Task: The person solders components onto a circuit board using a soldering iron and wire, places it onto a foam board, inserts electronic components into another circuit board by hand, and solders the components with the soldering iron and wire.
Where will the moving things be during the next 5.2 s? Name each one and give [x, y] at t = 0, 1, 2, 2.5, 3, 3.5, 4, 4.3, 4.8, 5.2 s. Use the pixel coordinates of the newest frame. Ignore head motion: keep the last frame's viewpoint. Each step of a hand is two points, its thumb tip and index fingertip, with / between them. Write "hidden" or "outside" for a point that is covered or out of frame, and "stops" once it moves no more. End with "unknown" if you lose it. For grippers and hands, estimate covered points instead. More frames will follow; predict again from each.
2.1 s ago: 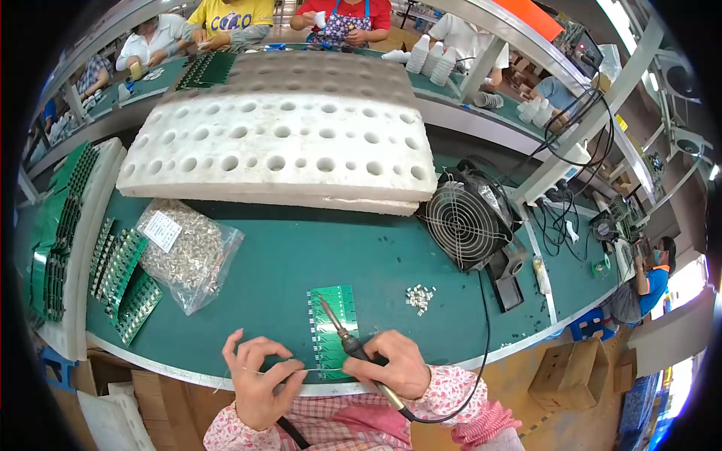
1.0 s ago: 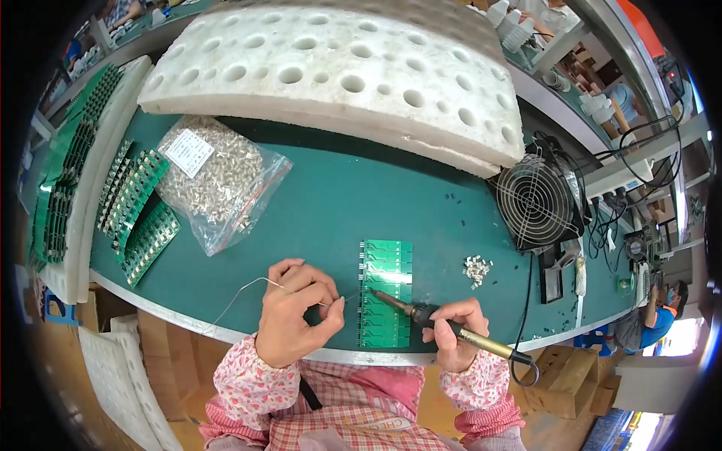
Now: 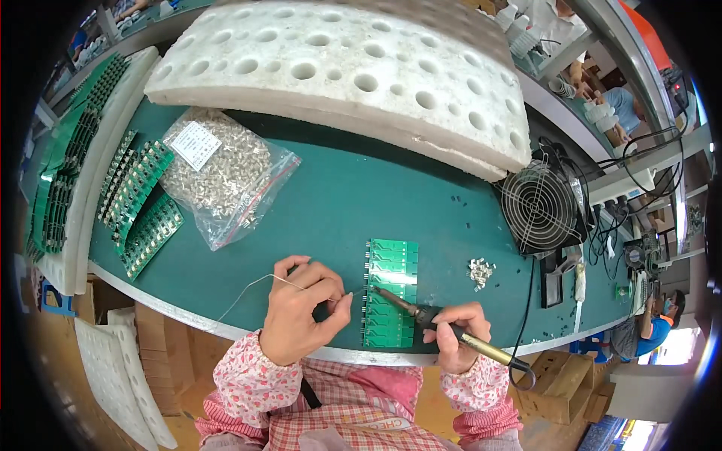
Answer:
soldering iron: [440, 319] [437, 320] [437, 329] [435, 328] [438, 327] [435, 328] [435, 328] [439, 334] [436, 333] [432, 339]
right hand: [431, 323]/[439, 317] [429, 321]/[435, 316] [432, 330]/[438, 326] [432, 328]/[438, 326] [435, 327]/[440, 323] [431, 328]/[435, 324] [431, 330]/[437, 325] [439, 332]/[442, 329] [433, 332]/[437, 329] [428, 338]/[434, 334]

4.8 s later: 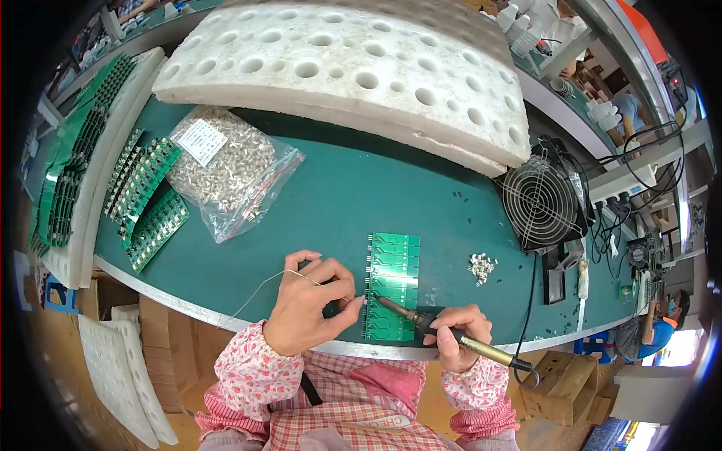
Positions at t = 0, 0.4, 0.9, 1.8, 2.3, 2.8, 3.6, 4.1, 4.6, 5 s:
solder wire: [284, 271] [285, 271] [288, 269] [282, 287] [282, 288] [285, 288] stops
right hand: [435, 325]/[439, 323] [430, 332]/[436, 328] [429, 332]/[436, 328] [453, 328]/[454, 328] [442, 332]/[444, 331] stops

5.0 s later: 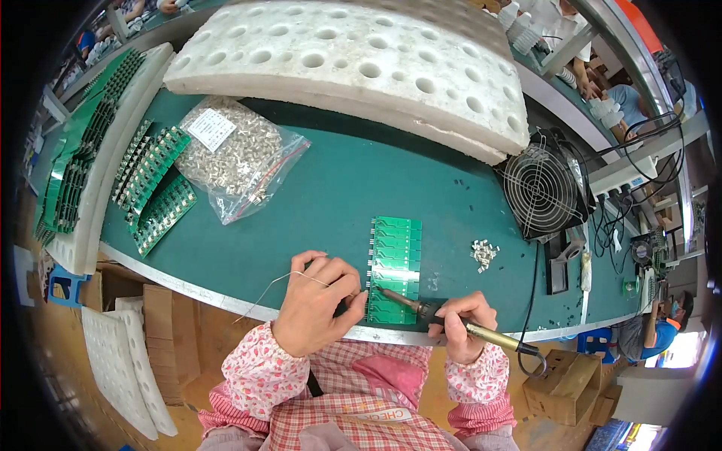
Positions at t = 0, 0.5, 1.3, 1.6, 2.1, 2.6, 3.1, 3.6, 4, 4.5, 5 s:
soldering iron: [442, 317] [439, 329] [444, 327] [440, 331] [437, 331] [442, 326] [438, 327] [448, 327] [443, 335] stops
solder wire: [293, 272] [295, 274] [292, 279] [295, 279] [297, 279] [297, 279] [298, 278] [288, 286] [294, 290] stops
left hand: [359, 295]/[352, 296] [360, 294]/[354, 295] [355, 299]/[350, 301] [358, 305]/[354, 303] [356, 302]/[355, 303] [358, 301]/[356, 300] [359, 300]/[358, 298] [348, 298]/[343, 299] [355, 310]/[355, 302] stops
right hand: [441, 313]/[445, 314] [429, 325]/[437, 324] [447, 321]/[451, 324] [439, 325]/[444, 327] [434, 326]/[442, 327] [439, 322]/[443, 325] [435, 322]/[438, 324] [449, 322]/[450, 323] [445, 326]/[447, 328] stops

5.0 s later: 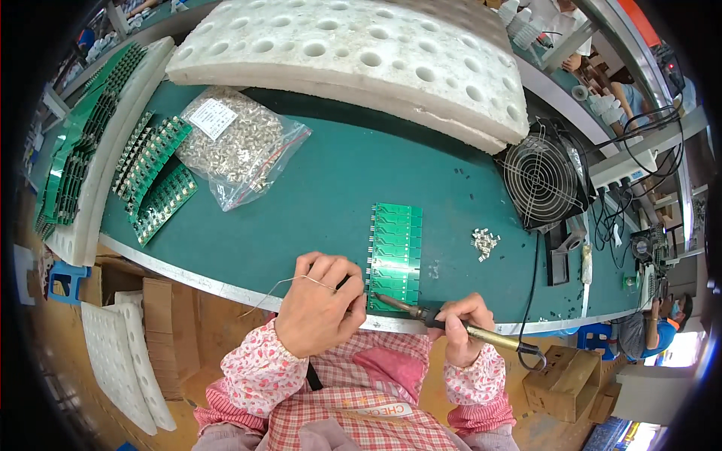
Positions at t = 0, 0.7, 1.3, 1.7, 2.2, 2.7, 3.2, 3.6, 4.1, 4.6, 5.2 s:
soldering iron: [442, 321] [442, 320] [452, 319] [442, 316] [443, 315] [416, 323] [400, 327] [468, 314] [449, 323] [444, 323] [451, 321]
solder wire: [297, 276] [298, 278] [295, 280] [297, 279] [299, 278] [314, 329] [314, 324] [272, 289] [277, 287] stops
left hand: [356, 300]/[358, 290] [357, 298]/[359, 291] [354, 300]/[355, 293] [356, 298]/[359, 290] [357, 298]/[359, 290] [369, 337]/[368, 331] [371, 340]/[363, 340] [337, 311]/[324, 316] [341, 308]/[329, 314] stops
right hand: [444, 313]/[445, 318] [440, 313]/[443, 316] [460, 311]/[456, 312] [445, 307]/[444, 310] [447, 307]/[445, 308] [402, 341]/[402, 327] [387, 346]/[386, 334] [460, 316]/[461, 308] [455, 308]/[453, 314] [447, 312]/[449, 316] [456, 311]/[455, 314]

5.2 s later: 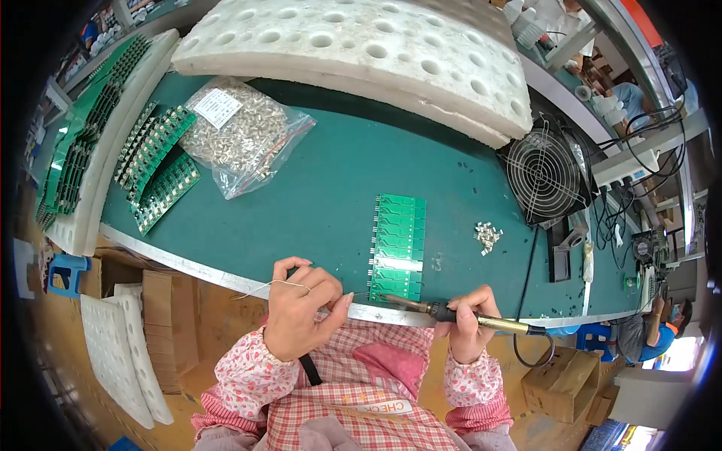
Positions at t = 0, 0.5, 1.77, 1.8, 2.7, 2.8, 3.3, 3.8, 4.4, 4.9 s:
soldering iron: [453, 315] [448, 313] [447, 316] [447, 317] [441, 336] [440, 336] [453, 338] [459, 257] [481, 250] [496, 265]
solder wire: [279, 281] [281, 282] [282, 282] [282, 282] [286, 285] [285, 285] [282, 285] [283, 283] [348, 237] [334, 211]
green circuit board: [398, 248] [398, 248] [398, 248] [398, 248] [398, 248] [398, 248] [398, 248] [398, 248] [423, 221] [409, 236]
left hand: [342, 298]/[332, 304] [346, 297]/[335, 303] [348, 301]/[336, 308] [348, 301]/[336, 308] [353, 303]/[340, 307] [353, 303]/[340, 307] [348, 301]/[336, 306] [338, 292]/[326, 302] [378, 273]/[375, 258] [352, 227]/[351, 231]
right hand: [459, 304]/[457, 308] [453, 302]/[452, 307] [460, 304]/[457, 309] [459, 304]/[457, 310] [447, 325]/[448, 329] [448, 325]/[447, 329] [463, 328]/[460, 331] [436, 270]/[451, 240] [445, 248]/[491, 218] [466, 266]/[497, 242]

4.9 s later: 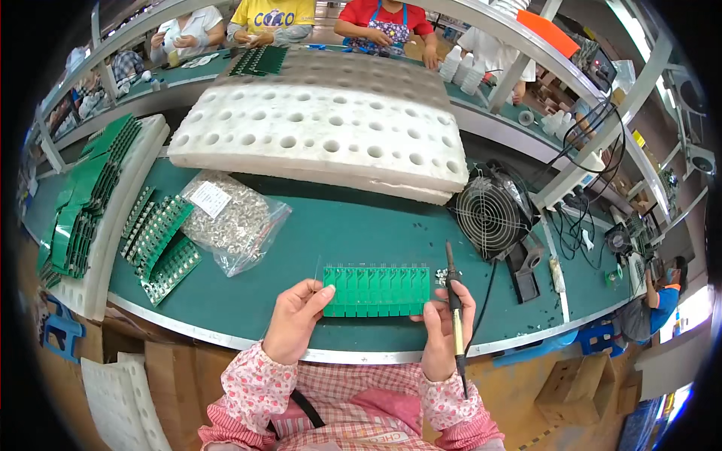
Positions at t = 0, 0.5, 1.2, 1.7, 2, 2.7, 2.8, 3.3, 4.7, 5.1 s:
soldering iron: [455, 300] [445, 306] [443, 306] [446, 307] [449, 309] [432, 311] [422, 331] [385, 351] [429, 293] [437, 297]
solder wire: [315, 280] [314, 278] [307, 276] [316, 280] [278, 309] [266, 317] [270, 311] [270, 314] [267, 319] [289, 347]
green circuit board: [377, 291] [374, 297] [371, 297] [378, 296] [381, 303] [370, 309] [370, 309] [370, 309] [370, 309] [373, 316]
left hand: [330, 291]/[330, 293] [328, 293]/[330, 294] [325, 294]/[326, 292] [331, 296]/[333, 296] [338, 308]/[335, 309] [311, 313]/[309, 331] [316, 313]/[311, 329] [320, 325]/[314, 329] [309, 318]/[304, 328] [339, 346]/[328, 347]
right hand: [429, 307]/[453, 282] [423, 313]/[443, 295] [419, 314]/[439, 296] [424, 312]/[443, 294] [428, 312]/[446, 295] [419, 319]/[424, 306] [410, 336]/[415, 328] [382, 353]/[386, 346] [418, 305]/[421, 284] [416, 310]/[430, 286]

